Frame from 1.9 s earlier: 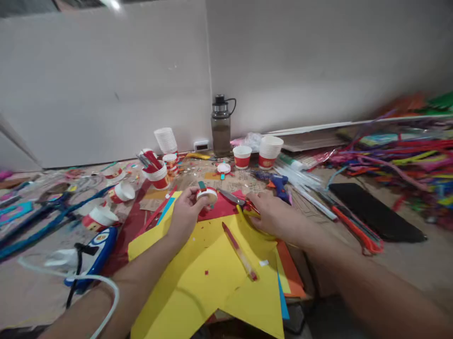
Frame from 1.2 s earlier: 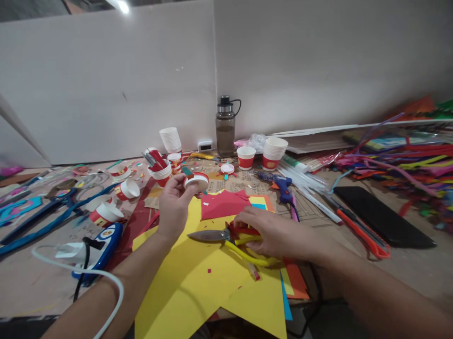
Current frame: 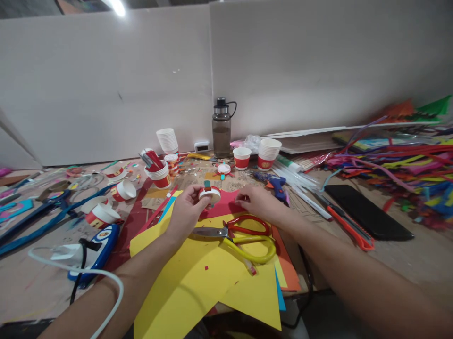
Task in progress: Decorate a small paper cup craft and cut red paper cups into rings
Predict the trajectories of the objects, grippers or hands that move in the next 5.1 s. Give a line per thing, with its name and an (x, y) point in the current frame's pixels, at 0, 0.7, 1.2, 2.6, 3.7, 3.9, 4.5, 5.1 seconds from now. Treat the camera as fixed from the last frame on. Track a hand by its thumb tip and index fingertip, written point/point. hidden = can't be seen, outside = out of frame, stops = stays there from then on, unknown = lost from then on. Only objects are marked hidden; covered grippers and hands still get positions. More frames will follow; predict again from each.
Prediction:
blue hot glue gun: (275, 183) (275, 183) (275, 183) (274, 183) (272, 182) (267, 178) (262, 177) (266, 179)
right hand: (238, 201)/(238, 203) (238, 206)/(239, 204) (241, 199)/(240, 203) (273, 178)/(271, 180) (273, 188)/(271, 186) (270, 191)/(268, 193) (268, 185)/(264, 186) (269, 179)/(266, 180)

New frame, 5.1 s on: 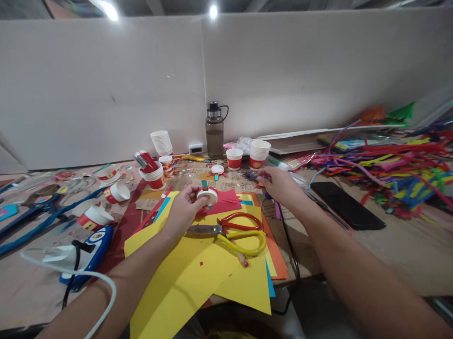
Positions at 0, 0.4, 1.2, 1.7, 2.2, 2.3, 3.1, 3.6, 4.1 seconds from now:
small round paper cup craft: (207, 196) (208, 196) (209, 198) (207, 195) (203, 189) stops
blue hot glue gun: (257, 177) (264, 180) (268, 174) (272, 158) (266, 159) (263, 157) (251, 174) (250, 176) (248, 177)
left hand: (208, 195)/(204, 189) (208, 195)/(205, 191) (211, 197)/(207, 192) (207, 194)/(204, 190) (205, 192)/(200, 187) (205, 193)/(201, 187) (198, 194)/(201, 191) stops
right hand: (259, 178)/(257, 179) (260, 189)/(275, 185) (269, 182)/(275, 178) (270, 174)/(271, 168) (258, 172)/(262, 169) (256, 172)/(258, 168) (249, 191)/(242, 183) (248, 191)/(239, 180) (248, 192)/(239, 178)

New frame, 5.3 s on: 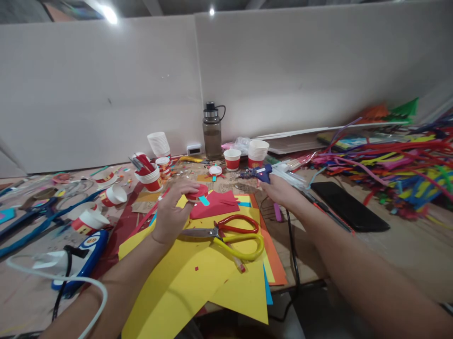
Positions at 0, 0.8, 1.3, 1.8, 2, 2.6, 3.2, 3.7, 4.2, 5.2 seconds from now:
small round paper cup craft: (197, 192) (196, 192) (199, 195) (200, 196) (200, 197) (201, 198) (202, 200) (204, 203) (207, 204) (207, 205)
small red paper strip: hidden hidden hidden hidden hidden hidden (229, 189) (220, 194) (215, 197) (215, 196)
left hand: (194, 197)/(198, 193) (198, 194)/(195, 187) (199, 196)/(198, 189) (200, 198)/(199, 191) (199, 200)/(200, 191) (199, 202)/(201, 193) (201, 203)/(203, 195) (205, 209)/(206, 203) (205, 209)/(208, 204) (206, 207)/(213, 199)
right hand: (257, 180)/(257, 183) (236, 199)/(234, 201) (238, 201)/(237, 205) (238, 194)/(238, 194) (236, 190)/(234, 189) (235, 201)/(236, 205) (234, 188)/(235, 192) (226, 193)/(226, 192) (223, 200)/(219, 201) (221, 205)/(218, 200)

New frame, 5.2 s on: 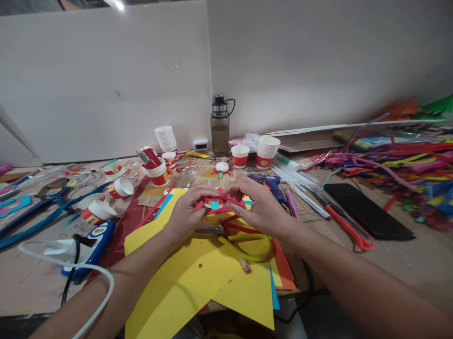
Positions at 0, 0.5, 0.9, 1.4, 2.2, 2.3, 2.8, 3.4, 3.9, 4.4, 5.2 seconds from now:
small round paper cup craft: (214, 202) (217, 203) (217, 204) (215, 202) (206, 194) (204, 193) (201, 191) (204, 193) (204, 193) (211, 198) (208, 192)
blue hot glue gun: (270, 183) (270, 183) (270, 183) (270, 183) (270, 183) (270, 183) (270, 183) (270, 183) (266, 181) (269, 182) (268, 165)
small red paper strip: (222, 193) (224, 190) (225, 190) (225, 187) (211, 177) (210, 176) (207, 175) (213, 179) hidden hidden hidden
left hand: (212, 204)/(220, 197) (221, 204)/(221, 198) (222, 205)/(223, 199) (218, 201)/(221, 196) (210, 192)/(210, 188) (209, 191)/(209, 188) (206, 189)/(204, 186) (209, 193)/(204, 187) (202, 196)/(202, 191) (204, 204)/(209, 200) (199, 198)/(208, 194)
right hand: (228, 203)/(225, 197) (227, 192)/(224, 196) (227, 192)/(226, 199) (226, 193)/(224, 193) (234, 187)/(230, 185) (237, 184)/(234, 182) (242, 192)/(240, 194) (235, 199)/(234, 200) (267, 182)/(275, 184) (268, 189)/(277, 186) (270, 181)/(270, 176)

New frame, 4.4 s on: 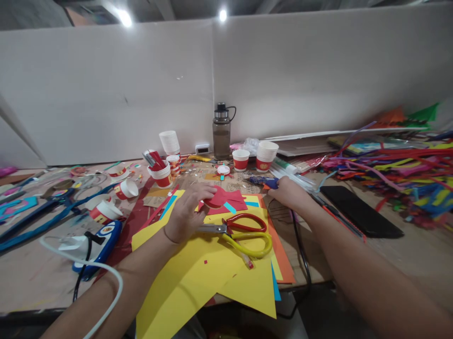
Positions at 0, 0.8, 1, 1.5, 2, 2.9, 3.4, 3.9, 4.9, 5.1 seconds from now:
blue hot glue gun: (269, 184) (268, 168) (266, 166) (257, 174) (252, 178) (252, 179) (252, 179) (255, 183) (275, 186) (275, 186)
left hand: (209, 203)/(215, 199) (204, 198)/(213, 194) (203, 198)/(213, 193) (203, 197)/(211, 194) (204, 197)/(212, 195) (205, 197)/(213, 196) (206, 198)/(214, 197) (206, 199)/(214, 198) (202, 196)/(210, 191) (204, 197)/(211, 193)
right hand: (268, 191)/(276, 188) (270, 182)/(270, 179) (267, 183)/(266, 178) (259, 189)/(253, 182) (255, 193)/(246, 179) (255, 195)/(246, 181) (254, 195)/(245, 181) (258, 198)/(248, 186) (247, 192)/(247, 191) (238, 201)/(235, 198)

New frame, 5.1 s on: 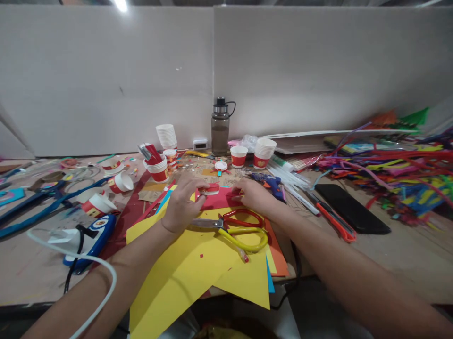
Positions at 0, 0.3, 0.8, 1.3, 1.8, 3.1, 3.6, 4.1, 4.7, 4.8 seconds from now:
small round paper cup craft: (209, 189) (209, 190) (209, 189) (209, 190) (218, 195) (223, 195) (223, 196) (217, 194) stops
small turquoise paper strip: (227, 187) (227, 187) (229, 187) (231, 186) (232, 180) hidden hidden hidden (226, 177) (226, 177)
left hand: (202, 191)/(209, 188) (202, 192)/(210, 187) (201, 192)/(210, 187) (201, 192)/(210, 187) (210, 199)/(218, 198) (213, 204)/(226, 197) (214, 204)/(226, 198) (209, 198)/(217, 188) (218, 193)/(213, 181) (219, 192)/(213, 181)
right hand: (235, 197)/(233, 194) (237, 195)/(235, 196) (235, 195)/(235, 195) (238, 190)/(236, 191) (240, 183)/(235, 183) (235, 199)/(230, 203) (235, 199)/(232, 205) (232, 201)/(227, 182) (237, 182)/(232, 178) (230, 190)/(228, 182)

